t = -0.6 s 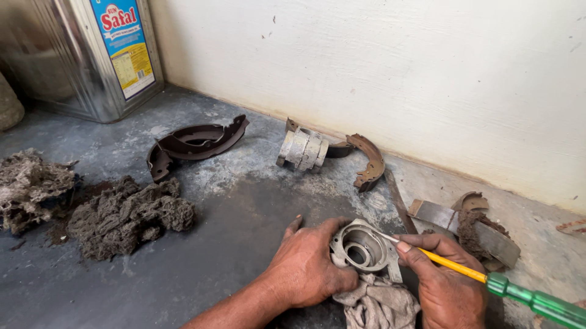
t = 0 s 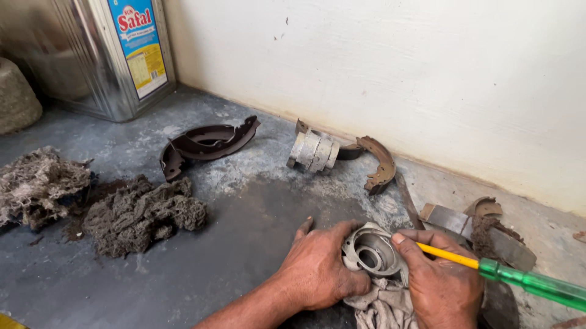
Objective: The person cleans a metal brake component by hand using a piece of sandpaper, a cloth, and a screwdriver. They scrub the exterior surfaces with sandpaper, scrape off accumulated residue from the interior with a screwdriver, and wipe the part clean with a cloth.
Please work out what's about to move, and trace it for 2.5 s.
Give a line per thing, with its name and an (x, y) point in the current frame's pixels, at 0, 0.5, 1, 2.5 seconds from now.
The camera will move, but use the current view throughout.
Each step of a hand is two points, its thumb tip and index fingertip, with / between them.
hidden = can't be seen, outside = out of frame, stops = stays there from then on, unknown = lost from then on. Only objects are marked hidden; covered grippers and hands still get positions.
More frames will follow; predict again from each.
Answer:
screwdriver with green handle and yellow shaft: (481, 266) (466, 275) (479, 272) (487, 270)
dirty beige cloth: (383, 306) (379, 308) (381, 305) (355, 307)
left hand: (362, 285)/(359, 225) (364, 286)/(357, 223) (362, 282)/(357, 223) (349, 267)/(354, 227)
right hand: (397, 237)/(400, 237) (385, 243)/(387, 243) (390, 242)/(391, 239) (400, 245)/(400, 242)

